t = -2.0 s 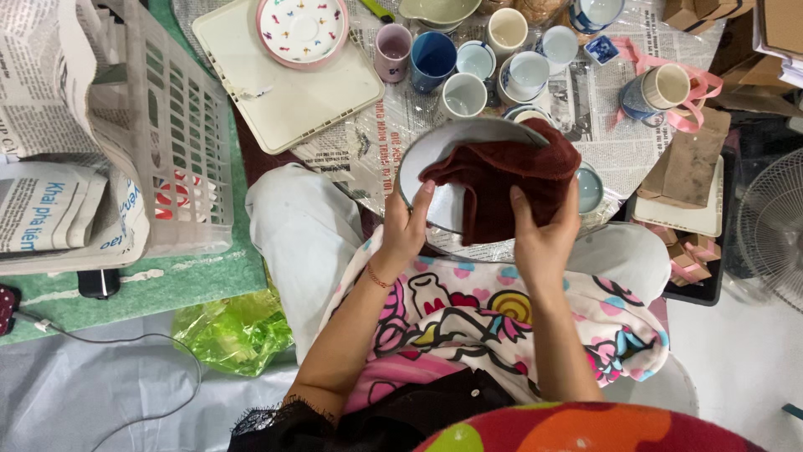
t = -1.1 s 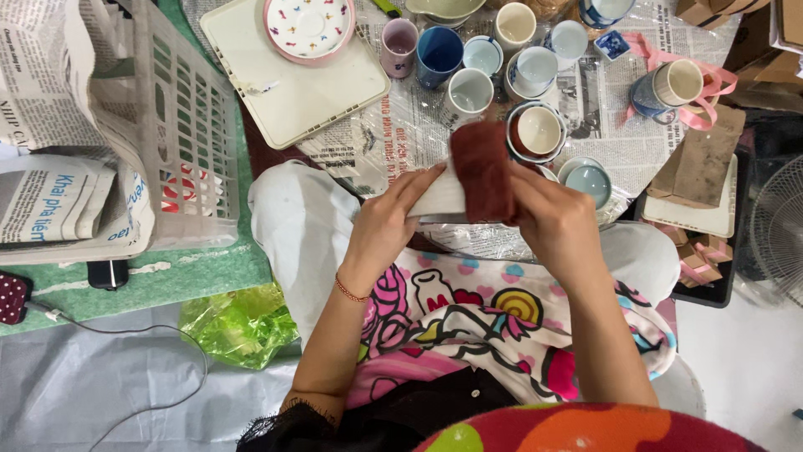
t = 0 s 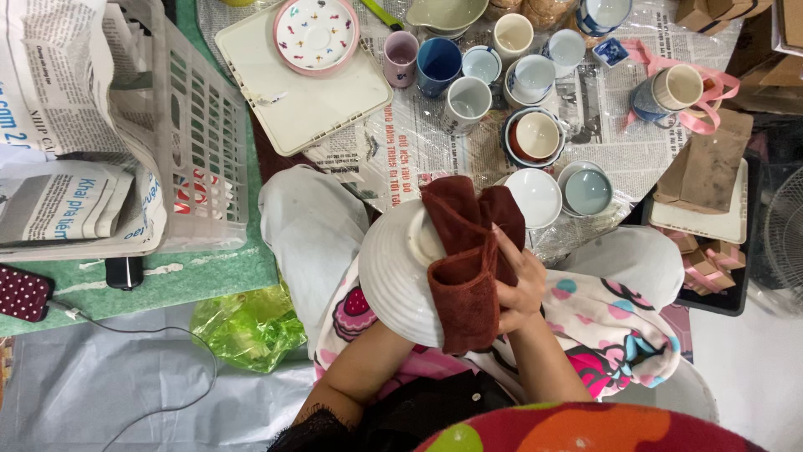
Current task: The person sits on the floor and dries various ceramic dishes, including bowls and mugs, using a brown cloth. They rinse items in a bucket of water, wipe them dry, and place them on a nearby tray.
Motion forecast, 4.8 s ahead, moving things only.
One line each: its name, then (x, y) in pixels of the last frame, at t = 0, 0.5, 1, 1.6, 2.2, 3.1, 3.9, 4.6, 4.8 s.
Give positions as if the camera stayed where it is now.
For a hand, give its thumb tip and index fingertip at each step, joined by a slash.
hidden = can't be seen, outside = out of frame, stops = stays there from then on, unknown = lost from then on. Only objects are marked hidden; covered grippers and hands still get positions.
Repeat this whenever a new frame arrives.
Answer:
large white ribbed bowl: (414, 270) (469, 215) (472, 195) (464, 195) (454, 194) (471, 213) (485, 165) (441, 181) (439, 171)
brown cloth: (470, 261) (538, 220) (523, 231) (455, 202) (525, 201) (517, 196) (496, 236) (507, 198) (488, 207)
left hand: (450, 231)/(482, 222) (384, 255)/(431, 220) (440, 267)/(454, 246) (420, 271)/(432, 260) (402, 227)/(435, 221) (415, 231)/(440, 234) (423, 245)/(438, 224) (377, 221)/(405, 210) (382, 215)/(395, 243)
right hand: (478, 305)/(475, 267) (543, 237)/(568, 202) (506, 249)/(477, 246) (471, 244)/(449, 184) (508, 230)/(521, 207) (541, 176)/(512, 128) (451, 268)/(450, 239) (517, 244)/(529, 197) (468, 268)/(485, 231)

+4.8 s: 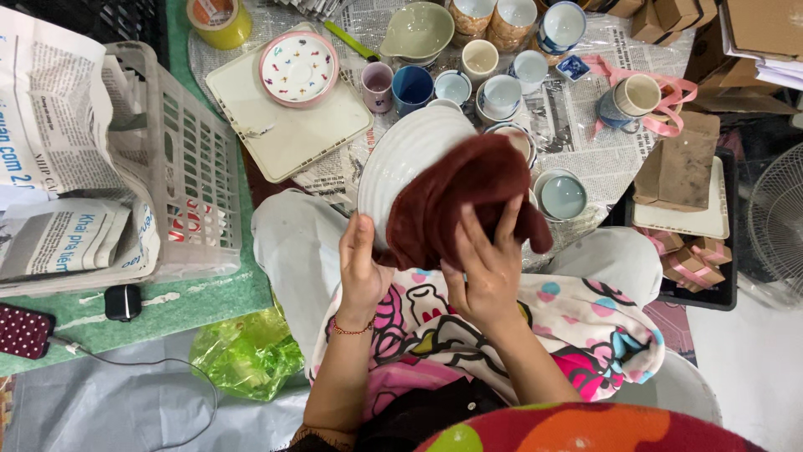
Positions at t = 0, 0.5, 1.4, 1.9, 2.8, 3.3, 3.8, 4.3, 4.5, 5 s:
large white ribbed bowl: (412, 169) (402, 175) (418, 170) (461, 190) (536, 198) (447, 191) (409, 184) (264, 63) (273, 32) (275, 28)
brown cloth: (462, 198) (446, 210) (496, 189) (591, 186) (506, 212) (457, 228) (446, 209) (332, 189) (302, 133) (301, 119)
left hand: (362, 217)/(378, 244) (353, 223)/(377, 206) (358, 212)/(384, 210) (370, 203)/(406, 181) (427, 215)/(471, 203) (405, 238)/(431, 235) (348, 210)/(384, 186) (204, 92)/(243, 69) (230, 54)/(260, 44) (255, 66)/(244, 62)
right hand: (450, 259)/(462, 222) (456, 272)/(459, 237) (524, 214)/(545, 176) (622, 219)/(601, 175) (510, 263)/(535, 239) (448, 305)/(414, 257) (402, 252)/(401, 230) (340, 138)/(341, 129) (321, 94)/(310, 92) (311, 72)/(311, 90)

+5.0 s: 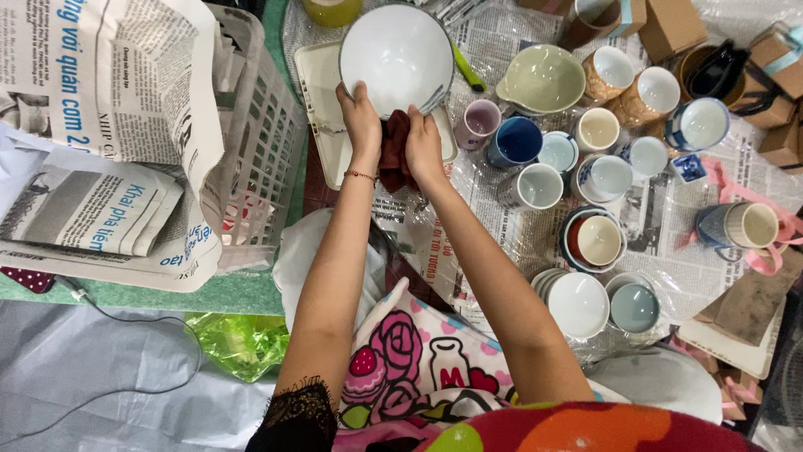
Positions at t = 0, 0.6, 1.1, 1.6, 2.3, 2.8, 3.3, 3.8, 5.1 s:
large white ribbed bowl: (395, 60) (393, 57) (379, 58) (380, 69) stops
brown cloth: (395, 153) (410, 171) (425, 204) (452, 212) stops
green spouted bowl: (542, 79) (542, 79) (542, 79) (542, 79) (529, 68) (508, 238) (490, 272) (498, 258) (498, 258)
cream mug with dark blue pattern: hidden hidden hidden hidden hidden (548, 102) (548, 102) (548, 102) outside
left hand: (359, 86)/(348, 79) (361, 87)/(354, 81) (353, 77)/(344, 78) (436, 105)/(378, 84) (480, 113)/(470, 90) (500, 218)/(501, 203) (465, 252)/(480, 238) (495, 205)/(490, 205) (704, 440)/(701, 388)
right hand: (414, 106)/(406, 122) (433, 127)/(429, 126) (434, 183)/(444, 168) (522, 114)/(518, 97) (537, 102)/(532, 96) (541, 283)/(520, 266) (514, 303)/(506, 297) (560, 123)/(563, 109) outside

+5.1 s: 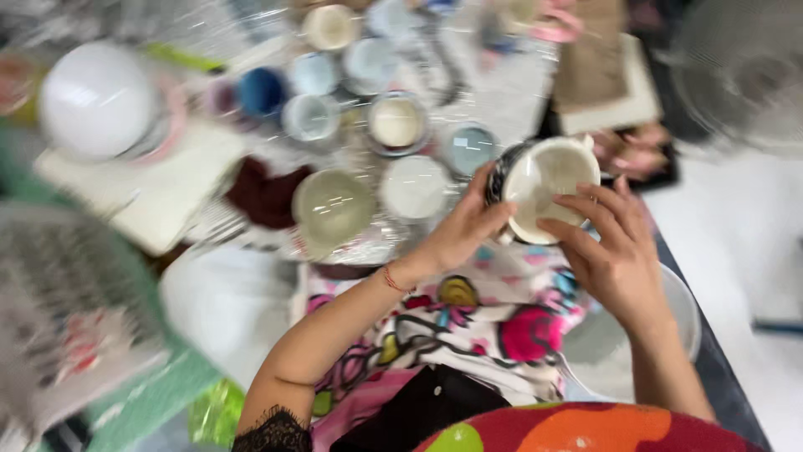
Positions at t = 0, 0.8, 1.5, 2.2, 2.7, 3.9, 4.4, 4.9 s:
cream mug with dark blue pattern: (543, 188) (562, 284) (537, 258) (529, 257) (544, 250) stops
left hand: (511, 205)/(504, 160) (570, 266)/(563, 273) (533, 258)/(538, 236) (520, 255)/(516, 251) (527, 246)/(524, 237) (528, 248)/(523, 233) (522, 250)/(516, 232) (528, 253)/(519, 240)
right hand: (558, 241)/(545, 221) (575, 292)/(569, 274) (552, 266)/(553, 253) (547, 261)/(547, 260) (563, 245)/(564, 231) (546, 251)/(545, 259) (547, 241)/(553, 243) (560, 242)/(559, 233)

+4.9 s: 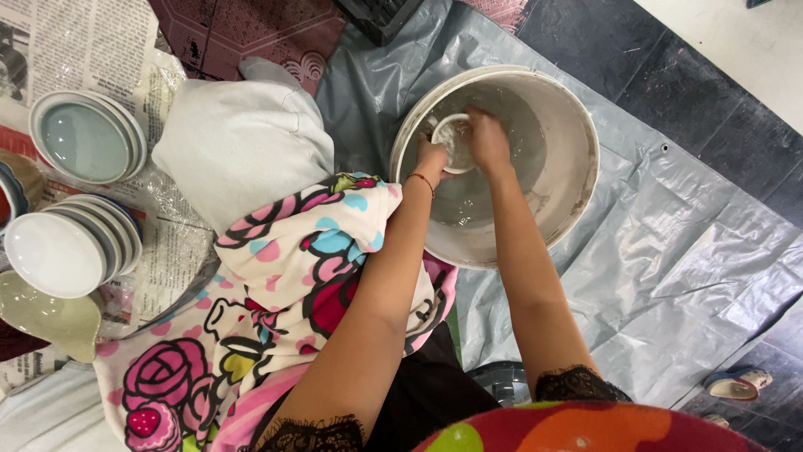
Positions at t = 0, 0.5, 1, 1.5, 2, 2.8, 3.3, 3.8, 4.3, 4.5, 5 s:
cream mug with dark blue pattern: (455, 142) (460, 163) (453, 136) (455, 148) (450, 145) (456, 139) (455, 142) (455, 137) (455, 138) (462, 140) (450, 136)
left hand: (445, 146)/(431, 129) (441, 147)/(441, 132) (446, 150)/(417, 136) (439, 140)/(432, 137) (430, 136)/(421, 121) (441, 147)/(419, 125) (435, 140)/(420, 119) (445, 111)/(427, 129) (443, 95)/(430, 100) (445, 107)/(444, 119) (419, 123)/(419, 132)
right hand: (469, 121)/(462, 108) (450, 151)/(437, 133) (449, 144)/(462, 117) (470, 135)/(457, 118) (462, 127)/(465, 113) (473, 133)/(462, 115) (462, 113)/(464, 114) (459, 116)/(468, 105) (458, 107)/(443, 114) (467, 106)/(456, 116) (454, 123)/(456, 114)

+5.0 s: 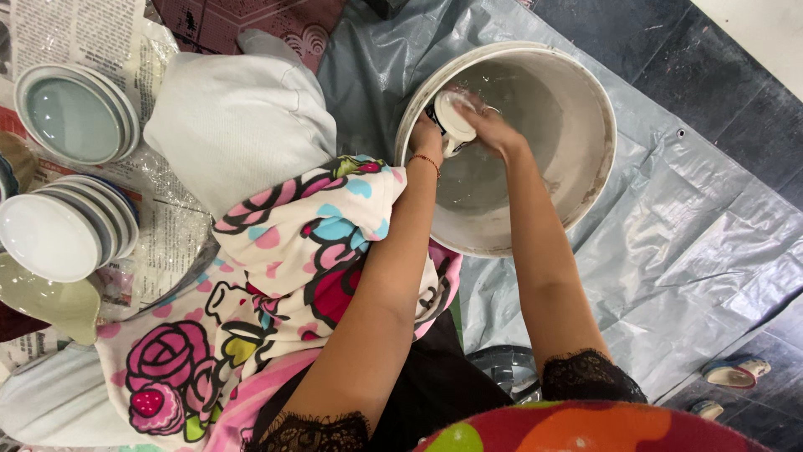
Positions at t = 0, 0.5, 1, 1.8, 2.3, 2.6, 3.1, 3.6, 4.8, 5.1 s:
brown cloth: (16, 321) (16, 321) (16, 321) (16, 321) (16, 321) (79, 306) (24, 350) outside (156, 286) (164, 246)
cream mug with dark blue pattern: (452, 121) (453, 115) (501, 103) (529, 172) (244, 336) outside outside (18, 401) outside (55, 429)
left hand: (419, 105)/(419, 115) (431, 101)/(431, 117) (505, 107)/(460, 91) (515, 214)/(510, 199) (147, 442)/(87, 431) outside outside outside outside/(1, 439) outside/(10, 403)
right hand: (456, 107)/(458, 97) (461, 97)/(461, 105) (521, 100)/(512, 94) (505, 188)/(536, 156) (305, 338)/(278, 415) outside outside (155, 402)/(127, 408) outside outside

